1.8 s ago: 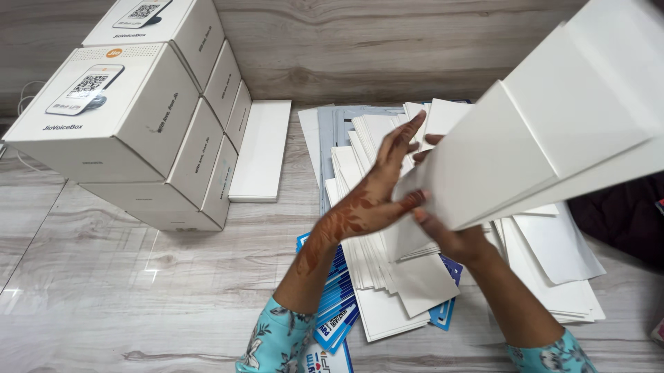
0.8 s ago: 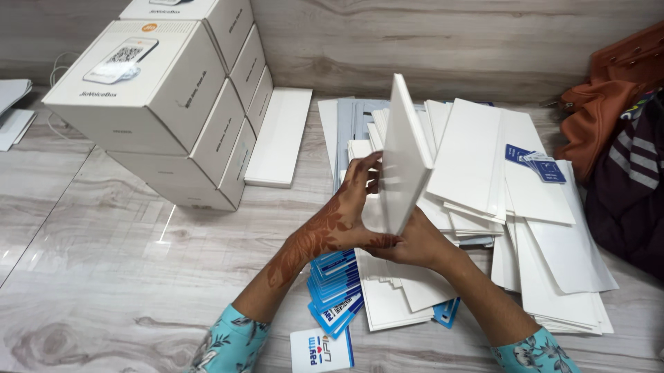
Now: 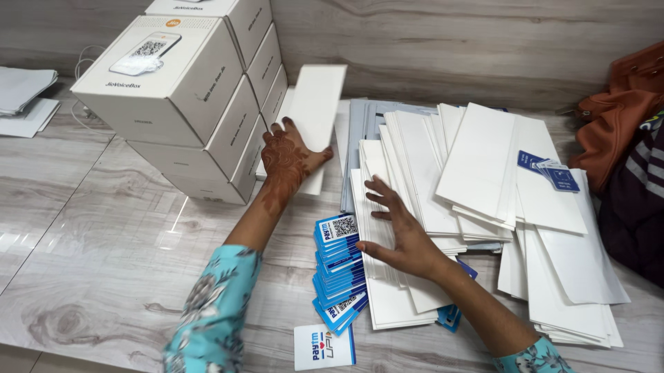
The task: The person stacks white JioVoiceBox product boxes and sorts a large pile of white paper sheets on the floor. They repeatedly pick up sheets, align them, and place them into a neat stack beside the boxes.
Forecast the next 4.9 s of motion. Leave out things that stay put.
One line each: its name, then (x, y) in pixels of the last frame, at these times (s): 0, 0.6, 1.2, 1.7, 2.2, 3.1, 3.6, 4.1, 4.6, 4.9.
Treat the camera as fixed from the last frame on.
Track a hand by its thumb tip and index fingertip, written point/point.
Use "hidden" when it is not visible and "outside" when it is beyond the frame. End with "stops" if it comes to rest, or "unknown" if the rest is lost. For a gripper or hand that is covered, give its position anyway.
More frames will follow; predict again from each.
bundle of white sheets: (311, 122) (290, 128) (291, 128) (292, 127) (296, 127) (292, 132) stops
bundle of white sheets: (477, 161) (477, 161) (477, 161) (477, 161) (477, 161) (476, 155) (451, 158) (454, 139) (416, 150) (423, 152)
left hand: (334, 156)/(282, 122) (315, 149)/(303, 126) (307, 154)/(312, 138) (297, 194)/(312, 156) (296, 184)/(318, 159) (445, 164)/(426, 149) (439, 176)/(426, 157) (446, 165)/(438, 154) (406, 155)/(397, 148) (412, 155)/(400, 147)
right hand: (356, 248)/(375, 178) (354, 247)/(358, 192) (355, 247)/(353, 212) (358, 244)/(355, 214) (359, 241)/(356, 216) (439, 187)/(469, 156) (444, 194)/(468, 155) (477, 169)/(496, 149) (463, 180)/(482, 145) (451, 195)/(480, 136)

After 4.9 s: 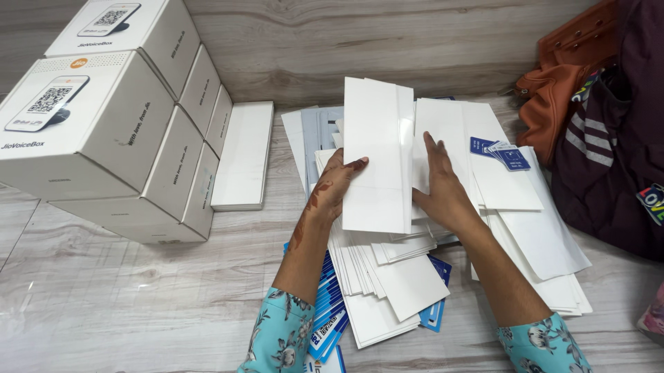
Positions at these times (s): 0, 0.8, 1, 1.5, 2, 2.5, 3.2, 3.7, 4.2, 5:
bundle of white sheets: (378, 155) (362, 163) (364, 162) (385, 134) (408, 139) (535, 91) (427, 122) (412, 138) (392, 123) (255, 147)
left hand: (368, 159)/(357, 151) (350, 159)/(340, 153) (345, 155)/(333, 151) (361, 145)/(353, 130) (375, 151)/(376, 133) (362, 158)/(347, 137) (440, 202)/(371, 98) (416, 231)/(396, 119) (403, 223)/(372, 119) (282, 163)/(247, 156)
right hand: (412, 193)/(429, 132) (393, 200)/(407, 140) (393, 199)/(408, 148) (422, 170)/(452, 119) (423, 159)/(424, 138) (511, 125)/(524, 115) (400, 189)/(415, 174) (379, 245)/(387, 167) (377, 242)/(380, 163) (346, 244)/(345, 186)

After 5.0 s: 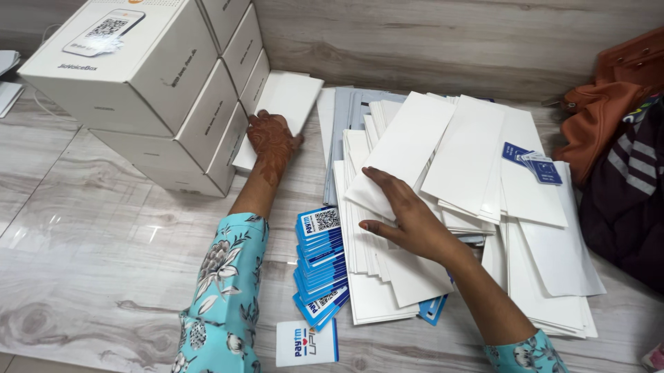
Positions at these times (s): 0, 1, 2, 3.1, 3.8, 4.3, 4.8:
bundle of white sheets: (403, 153) (403, 153) (403, 153) (383, 165) (388, 168) stops
left hand: (305, 140)/(271, 128) (260, 179)/(287, 169) (259, 170)/(287, 141) (387, 167)/(345, 125) (384, 165)/(357, 158) stops
right hand: (357, 228)/(365, 170) (356, 235)/(356, 191) (358, 234)/(358, 195) (402, 191)/(415, 163) (421, 192)/(455, 153) (424, 191)/(466, 150) (416, 189)/(460, 138)

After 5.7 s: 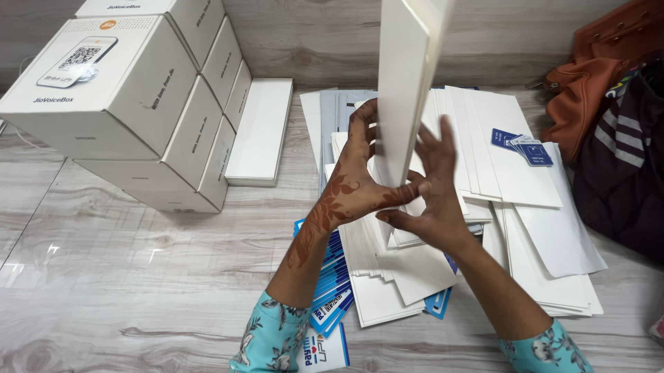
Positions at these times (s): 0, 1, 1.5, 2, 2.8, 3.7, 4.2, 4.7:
bundle of white sheets: (407, 93) (417, 130) (423, 103) (406, 108) (256, 131) (262, 124) stops
bundle of white sheets: hidden hidden hidden hidden (423, 154) (423, 154) (422, 151) (380, 162)
left hand: (428, 195)/(377, 102) (403, 231)/(375, 132) (406, 213)/(378, 119) (412, 192)/(378, 118) (281, 142)/(262, 138) (250, 175)/(282, 168) (388, 147)/(365, 122) (371, 155)/(331, 116)
right hand: (377, 216)/(427, 129) (374, 253)/(381, 204) (375, 235)/(392, 198) (381, 231)/(382, 191) (364, 217)/(358, 186) (401, 198)/(411, 165) (390, 200)/(421, 153) (416, 181)/(438, 144)

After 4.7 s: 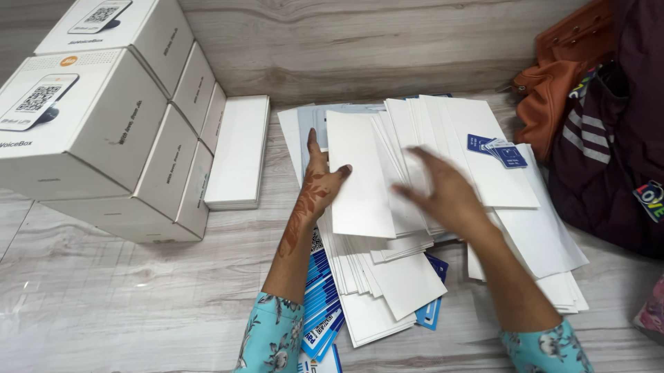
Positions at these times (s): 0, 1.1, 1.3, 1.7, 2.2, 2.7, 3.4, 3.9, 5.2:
bundle of white sheets: (359, 174) (362, 160) (364, 158) (370, 161) (372, 160) (366, 158) (365, 163) (357, 187) (443, 110)
bunch of small dark blue cards: (497, 150) (446, 204) (454, 234) (458, 246) (454, 246) (444, 254) stops
left hand: (350, 167)/(308, 132) (354, 154)/(344, 120) (355, 154)/(346, 120) (363, 156)/(354, 122) (362, 157)/(355, 122) (356, 154)/(346, 117) (365, 166)/(336, 147) (364, 175)/(330, 137) (381, 163)/(368, 111)
right hand: (394, 191)/(412, 153) (427, 239)/(436, 203) (441, 267)/(447, 234) (439, 273)/(453, 231) (426, 285)/(453, 231) (453, 221)/(482, 172) (368, 204)/(382, 166) (379, 190)/(386, 156) (432, 162)/(434, 138)

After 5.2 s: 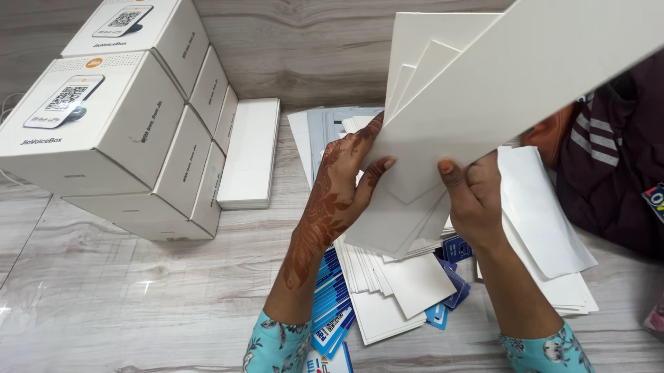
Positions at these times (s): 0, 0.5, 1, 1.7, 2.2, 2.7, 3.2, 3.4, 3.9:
bundle of white sheets: (456, 114) (389, 150) (403, 108) (409, 110) (385, 124) (388, 153) (383, 118) (311, 148) (249, 146)
left hand: (394, 166)/(381, 115) (376, 158)/(352, 128) (385, 157)/(357, 115) (423, 196)/(354, 106) (390, 215)/(357, 109) (385, 243)/(364, 145) (390, 189)/(348, 134) (337, 170)/(291, 146) (274, 156)/(253, 148)
right hand: (445, 165)/(447, 142) (391, 198)/(401, 144) (403, 182)/(422, 141) (394, 201)/(408, 166) (362, 248)/(368, 167) (367, 263)/(364, 206) (368, 221)/(383, 169) (374, 198)/(383, 149) (363, 214)/(365, 165)

